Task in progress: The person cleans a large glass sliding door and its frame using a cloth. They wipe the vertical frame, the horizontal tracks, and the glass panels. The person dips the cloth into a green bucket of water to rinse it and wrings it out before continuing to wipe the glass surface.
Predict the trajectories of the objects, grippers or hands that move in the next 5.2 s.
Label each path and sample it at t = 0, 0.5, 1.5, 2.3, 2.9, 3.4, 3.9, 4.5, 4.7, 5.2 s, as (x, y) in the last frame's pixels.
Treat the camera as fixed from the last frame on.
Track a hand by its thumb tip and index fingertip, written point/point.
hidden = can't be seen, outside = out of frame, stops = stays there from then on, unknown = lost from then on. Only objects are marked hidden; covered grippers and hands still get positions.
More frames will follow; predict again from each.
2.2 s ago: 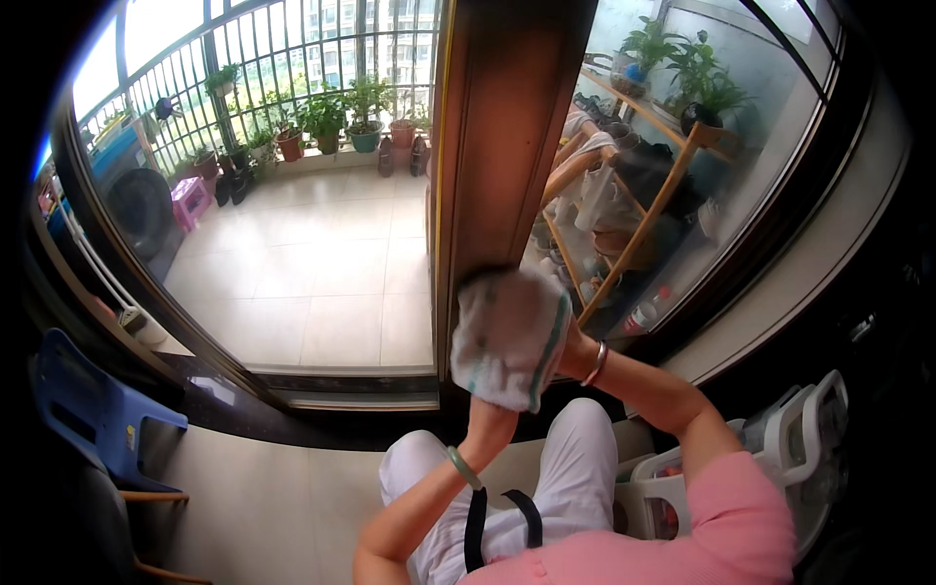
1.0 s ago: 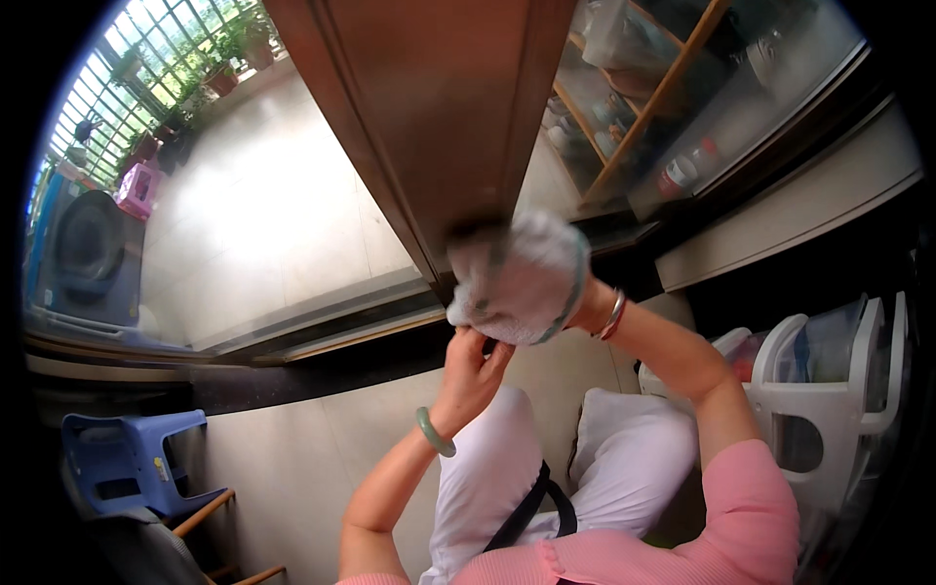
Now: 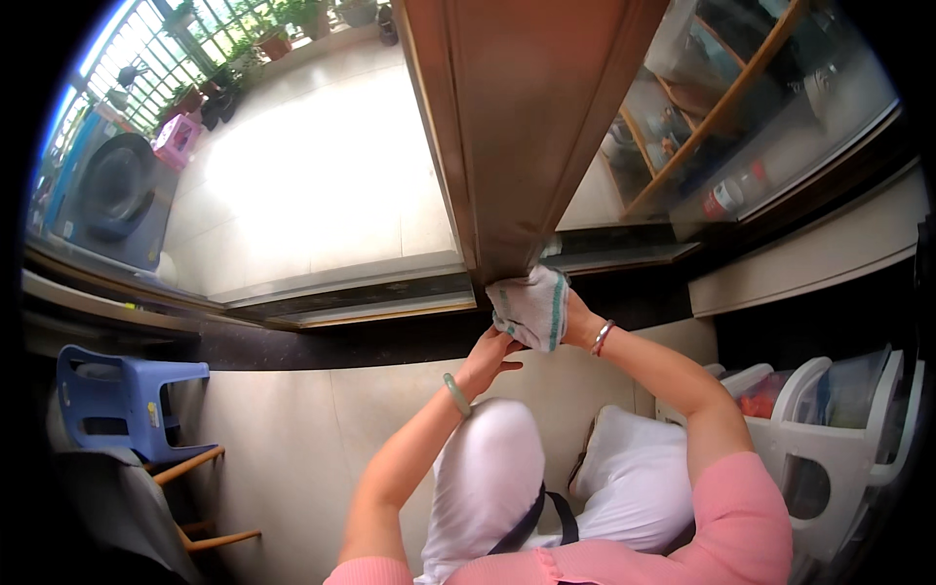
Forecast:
white cloth with green trim: (531, 306) (697, 47) hidden hidden hidden hidden hidden hidden hidden hidden
left hand: (517, 327)/(522, 324) (547, 199)/(594, 190) unknown
right hand: (510, 319)/(499, 294) (593, 142)/outside unknown

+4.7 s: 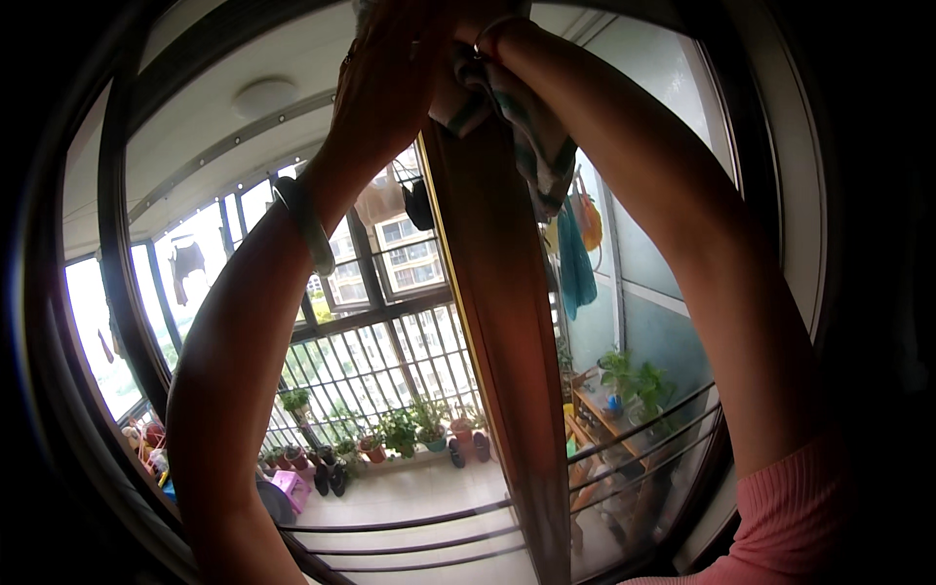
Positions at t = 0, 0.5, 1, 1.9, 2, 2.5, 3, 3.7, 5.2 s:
white cloth with green trim: (505, 102) (558, 202) (558, 333) (566, 580) (556, 561) (479, 430) (458, 390) (392, 167) (356, 347)
left hand: (444, 21)/outside (531, 145)/(514, 89) (554, 368)/(534, 313) (520, 515)/(522, 511) (464, 487)/(472, 482) (478, 414)/(426, 364) (439, 399)/(448, 350) (366, 127)/(361, 60) (423, 415)/(383, 378)
right hand: (394, 7)/outside (471, 146)/(475, 101) (534, 353)/(514, 303) (561, 564)/(540, 551) (554, 547)/(529, 521) (448, 360)/(427, 318) (460, 409)/(452, 351) (394, 118)/(368, 79) (385, 409)/(342, 384)

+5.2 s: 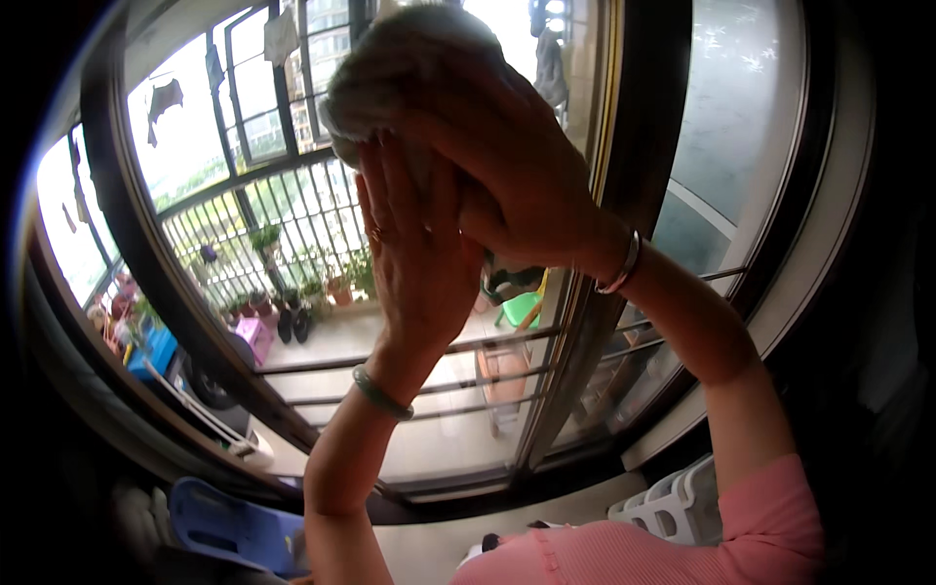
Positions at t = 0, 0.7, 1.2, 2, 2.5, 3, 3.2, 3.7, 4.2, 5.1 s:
white cloth with green trim: (409, 76) (428, 409) (374, 331) (280, 358) (352, 429) (399, 455) (401, 457) (399, 458) (401, 463) (411, 482)
left hand: (467, 200)/(435, 130) (487, 427)/(448, 412) (464, 357)/(399, 339) (362, 357)/(304, 363) (416, 422)/(378, 437) (443, 438)/(422, 453) (443, 437)/(423, 452) (435, 436)/(422, 453) (432, 441)/(423, 457) (433, 475)/(425, 480)
right hand: (439, 164)/(387, 111) (455, 438)/(440, 435) (420, 371)/(400, 362) (300, 391)/(281, 382) (376, 454)/(354, 450) (414, 469)/(397, 469) (418, 468)/(401, 468) (421, 467)/(407, 469) (421, 472)/(409, 472) (428, 491)/(425, 489)

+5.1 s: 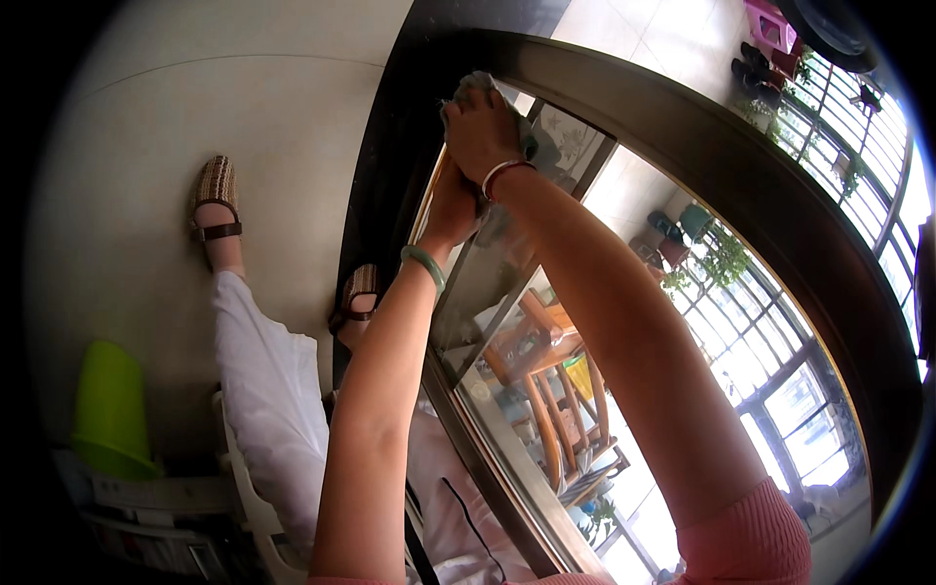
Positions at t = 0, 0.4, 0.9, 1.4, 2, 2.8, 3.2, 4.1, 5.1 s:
white cloth with green trim: (490, 105) (464, 142) (436, 217) (433, 283) (511, 362) (693, 390) (602, 485) hidden hidden
left hand: (486, 168)/(480, 137) (469, 211)/(462, 182) (448, 283)/(429, 251) (435, 324)/(435, 305) (554, 426)/(541, 401) (674, 491)/(687, 471) (603, 537)/(617, 515) unknown
right hand: (452, 125)/(456, 115) (436, 168)/(440, 152) (413, 245)/(415, 223) (424, 317)/(425, 309) (510, 407)/(509, 398) (658, 432)/(658, 419) (591, 511)/(596, 508) unknown

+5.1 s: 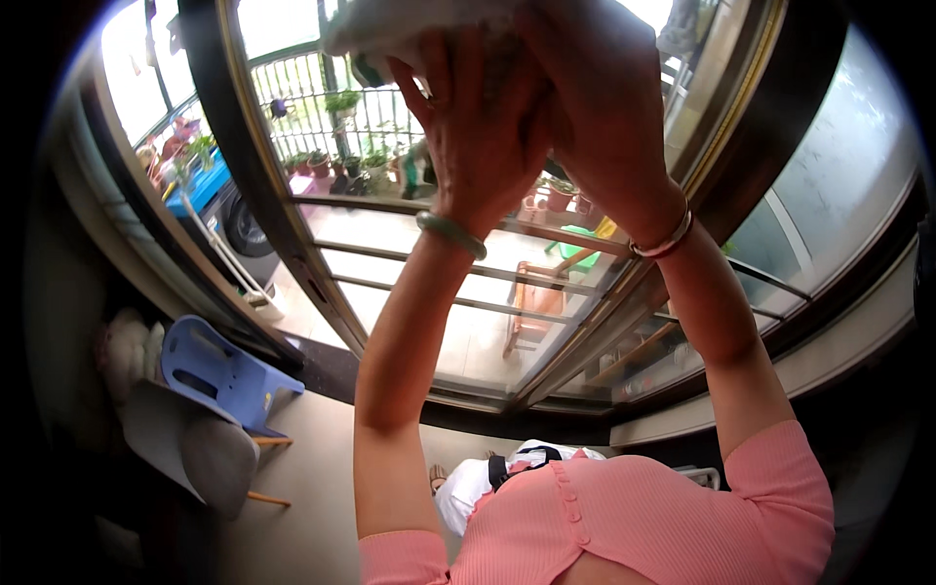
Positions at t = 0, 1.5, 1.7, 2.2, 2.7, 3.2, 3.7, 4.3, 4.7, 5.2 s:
white cloth with green trim: (439, 29) (535, 154) outside (396, 254) outside (317, 248) hidden (301, 24) outside (374, 76)
left hand: (555, 104)/(543, 47) (572, 232)/(580, 188) outside (460, 290)/(421, 247) unknown
right hand: (526, 65)/(511, 27) (570, 216)/(568, 187) unknown

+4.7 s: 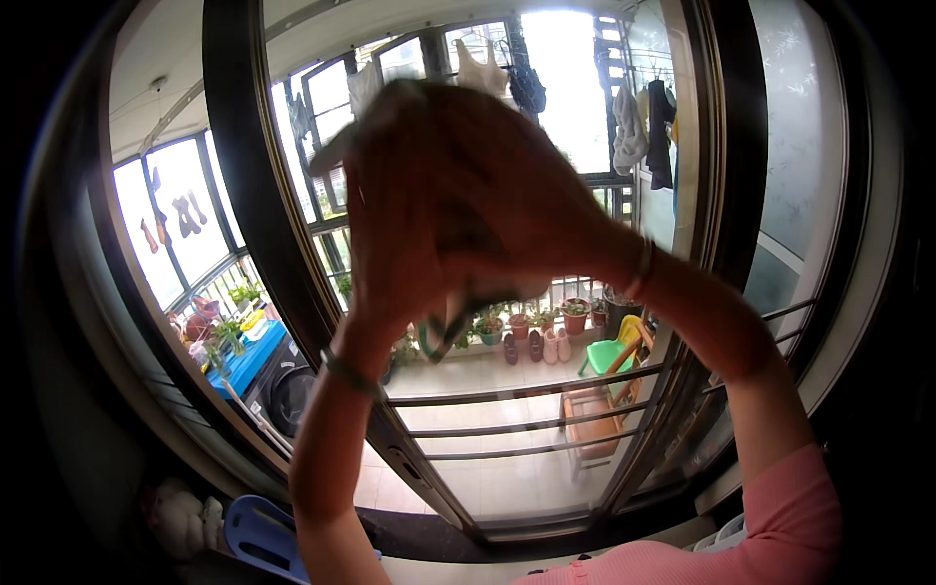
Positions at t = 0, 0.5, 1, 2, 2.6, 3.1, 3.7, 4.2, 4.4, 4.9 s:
white cloth with green trim: (446, 205) (497, 277) (533, 75) (610, 42) (628, 344) (651, 49) outside (332, 3) (339, 133) (400, 343)
left hand: (496, 248)/(440, 140) (511, 319)/(499, 271) (528, 23)/outside outside (620, 384)/(640, 359) (645, 39)/(673, 22) unknown
right hand: (434, 248)/(405, 138) (532, 315)/(508, 259) (564, 10)/outside outside (658, 381)/(661, 355) (692, 50)/(695, 11) outside outside (359, 81)/(327, 58) (453, 322)/(422, 324)

